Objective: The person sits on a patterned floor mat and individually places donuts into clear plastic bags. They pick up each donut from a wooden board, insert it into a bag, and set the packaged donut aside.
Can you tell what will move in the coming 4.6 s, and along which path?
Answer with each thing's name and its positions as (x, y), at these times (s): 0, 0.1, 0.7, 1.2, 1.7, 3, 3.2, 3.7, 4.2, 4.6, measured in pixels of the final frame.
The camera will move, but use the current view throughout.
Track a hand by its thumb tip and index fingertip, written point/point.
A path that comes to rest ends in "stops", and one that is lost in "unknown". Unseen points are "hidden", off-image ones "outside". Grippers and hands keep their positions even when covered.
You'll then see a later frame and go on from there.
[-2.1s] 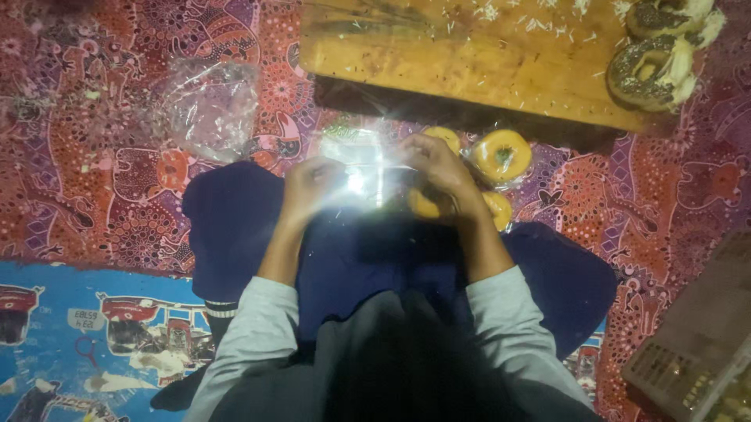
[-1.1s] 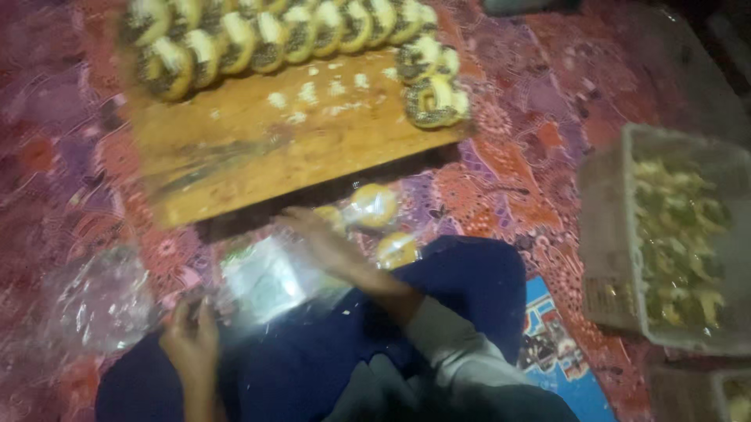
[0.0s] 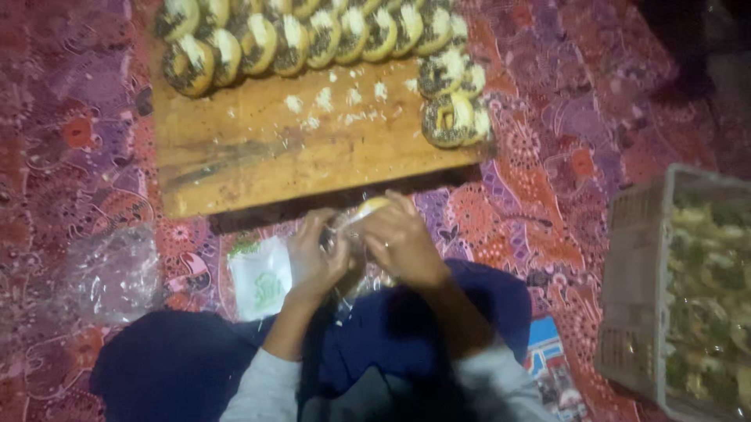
chocolate and cheese donut: (451, 121) (451, 121) (451, 121) (451, 121) (451, 121) (451, 121) (445, 119) (419, 179) (316, 207) (259, 277)
clear bag with green logo: (353, 240) (356, 241) (369, 243) (372, 230) (380, 227) (402, 192) (369, 168) (320, 179) (318, 206) (269, 273)
left hand: (337, 229)/(331, 215) (339, 227)/(339, 219) (362, 212)/(357, 202) (382, 213)/(388, 204) (370, 216)/(369, 208) (369, 161)/(365, 154) (342, 156)/(342, 152) (294, 166)/(303, 160) (343, 235)/(333, 222) (309, 328)/(297, 315)
right hand: (365, 235)/(356, 227) (357, 251)/(360, 240) (389, 220)/(389, 194) (392, 216)/(376, 203) (389, 220)/(405, 188) (401, 202)/(390, 194) (451, 162)/(467, 89) (414, 201)/(427, 154) (319, 232)/(339, 188) (271, 289)/(278, 244)

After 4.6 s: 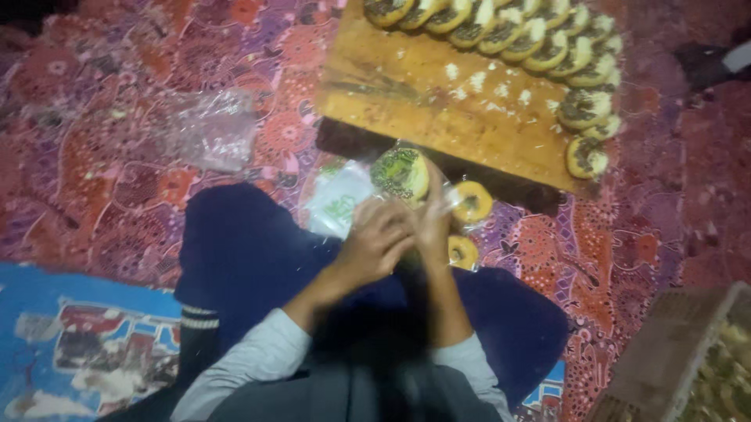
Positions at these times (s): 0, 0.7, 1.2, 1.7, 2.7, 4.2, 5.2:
chocolate and cheese donut: (400, 176) (244, 278) (281, 247) (264, 250) hidden (458, 254) (458, 254)
chocolate and cheese donut: (587, 157) (587, 157) (587, 157) (587, 157) (587, 157) (580, 144) (376, 180)
clear bag with green logo: (401, 178) (260, 277) (288, 250) (267, 252) hidden (458, 254) (458, 254)
clear bag with green logo: hidden hidden hidden (343, 194) (343, 194) (462, 147) (377, 182)
left hand: (409, 242)/(409, 225) (227, 254)/(235, 246) (267, 261)/(264, 247) (215, 260)/(226, 263) (383, 223)/(386, 222) (440, 113)/(464, 124) (390, 239)/(388, 213)
right hand: (393, 193)/(421, 158) (231, 263)/(217, 246) (290, 274)/(297, 235) (292, 221)/(287, 230) (435, 219)/(442, 194) (566, 167)/(594, 146) (387, 200)/(396, 162)

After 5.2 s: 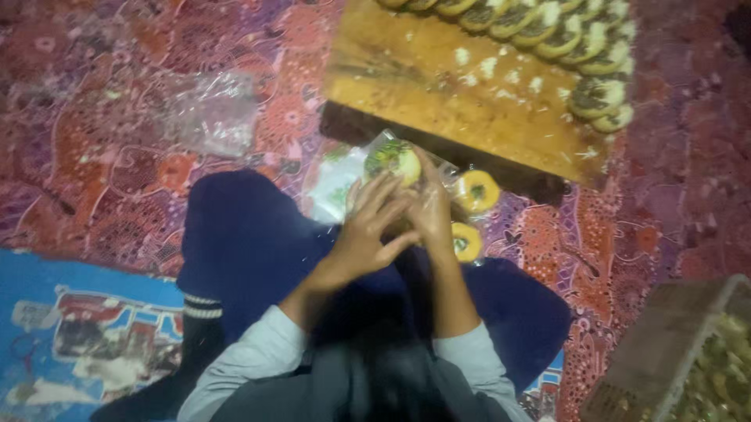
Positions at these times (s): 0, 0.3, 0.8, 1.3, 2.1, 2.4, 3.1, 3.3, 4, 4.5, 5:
chocolate and cheese donut: (394, 165) (291, 231) (251, 259) (253, 268) (246, 214) (319, 220) (473, 243) stops
clear bag with green logo: (397, 168) (298, 230) (256, 255) (254, 257) (246, 216) (319, 220) (473, 243) stops
clear bag with green logo: (336, 185) (336, 185) (336, 185) (336, 185) (336, 185) (336, 185) (367, 188) (354, 189) (352, 196) (358, 187) (377, 175)
left hand: (406, 229)/(405, 200) (273, 222)/(277, 215) (243, 239)/(249, 231) (201, 240)/(200, 224) (209, 245)/(212, 255) (294, 234)/(295, 233) (375, 176)/(380, 165) (357, 175)/(363, 165) (361, 175)/(360, 166) (358, 161)/(358, 148) (355, 148)/(354, 143)
right hand: (402, 186)/(413, 145) (316, 220)/(315, 211) (254, 219)/(246, 201) (292, 249)/(281, 240) (294, 232)/(297, 230) (350, 225)/(352, 215) (423, 169)/(432, 151) (396, 159)/(398, 146) (394, 155)/(395, 147) (370, 175)/(370, 169) (417, 156)/(420, 132)

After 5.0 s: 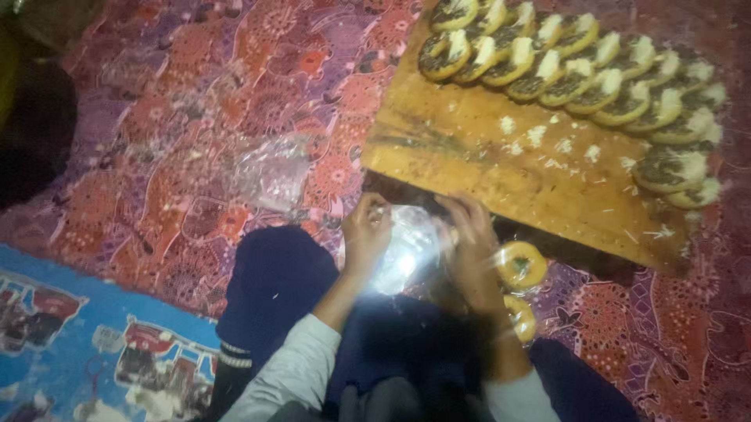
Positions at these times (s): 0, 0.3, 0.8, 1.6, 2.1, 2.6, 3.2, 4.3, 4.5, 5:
chocolate and cheese donut: (670, 169) (670, 169) (670, 169) (508, 204) (410, 226) (270, 326) (274, 306) (408, 279) (555, 306) (560, 306)
clear bag with green logo: (405, 244) (476, 237) (485, 184) (498, 204) (409, 227) (277, 320) (280, 294) (408, 279) (554, 306) (560, 306)
left hand: (388, 216)/(387, 212) (470, 251)/(475, 234) (472, 155)/(488, 159) (475, 194)/(487, 181) (418, 303)/(414, 264) (257, 295)/(263, 291) (252, 300)/(259, 287) (377, 280)/(373, 280) (397, 234)/(393, 218) (396, 247)/(398, 231)
right hand: (441, 229)/(444, 208) (453, 257)/(458, 228) (636, 203)/(718, 155) (498, 222)/(543, 193) (405, 251)/(427, 216) (270, 313)/(278, 305) (338, 303)/(338, 277) (417, 272)/(422, 260) (553, 300)/(569, 290) (453, 250)/(467, 232)

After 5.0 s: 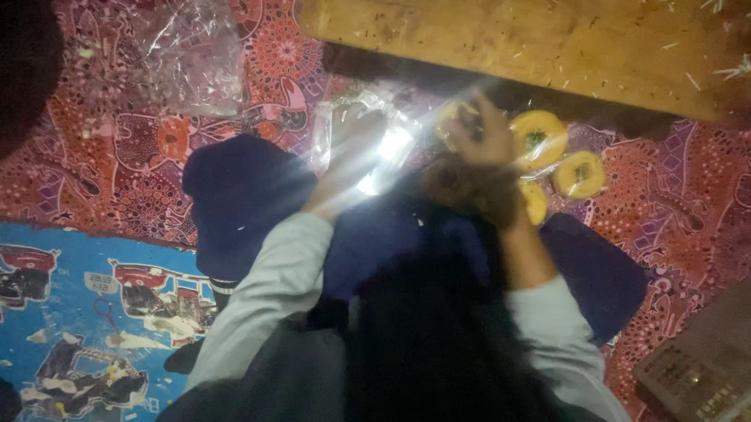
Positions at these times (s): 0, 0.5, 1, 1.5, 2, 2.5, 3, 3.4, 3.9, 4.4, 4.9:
chocolate and cheese donut: outside outside outside outside (728, 24) (474, 49) (254, 271) (270, 245) (279, 246) (297, 207) (631, 170)
clear bag with green logo: (370, 147) (403, 146) (578, 112) (558, 26) outside (469, 58) (258, 256) (274, 232) (280, 239) (298, 207) (631, 170)
left hand: (383, 130)/(382, 108) (412, 112)/(405, 105) (573, 148)/(592, 137) outside outside (502, 169)/(509, 82) (222, 226)/(228, 210) (236, 233)/(246, 222) (210, 216)/(251, 209) (263, 220)/(262, 231) (391, 118)/(393, 114)
right hand: (456, 130)/(475, 100) (460, 111)/(448, 89) (563, 129)/(571, 106) outside (714, 60)/outside (484, 91)/(515, 25) (234, 262)/(236, 252) (277, 181)/(272, 158) (293, 217)/(274, 211) (329, 204)/(337, 207) (624, 157)/(644, 154)

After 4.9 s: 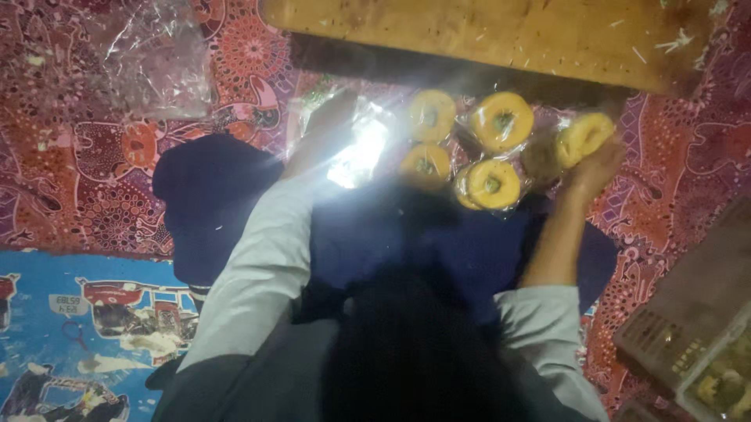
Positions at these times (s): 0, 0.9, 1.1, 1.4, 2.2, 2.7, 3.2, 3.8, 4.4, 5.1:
chocolate and cheese donut: (584, 140) (546, 139) stops
chocolate and cheese donut: outside outside outside outside (273, 6) (253, 75) (239, 218) (253, 179) (249, 189) (507, 119)
clear bag with green logo: (584, 140) (546, 139) stops
clear bag with green logo: (350, 141) (314, 112) (300, 45) outside outside (250, 78) (229, 210) (239, 179) (250, 189) (504, 117)
left hand: (356, 106)/(358, 101) (268, 53)/(256, 38) (326, 69)/(314, 43) outside outside (300, 145)/(241, 87) (177, 202)/(184, 186) (207, 209)/(202, 194) (199, 210)/(210, 226) (354, 121)/(355, 106)
right hand: (577, 128)/(595, 123) (316, 94)/(308, 74) (300, 40)/outside (276, 23)/outside (248, 35)/outside (268, 98)/(258, 45) (195, 214)/(181, 201) (260, 210)/(249, 170) (272, 171)/(286, 180) (512, 147)/(517, 126)

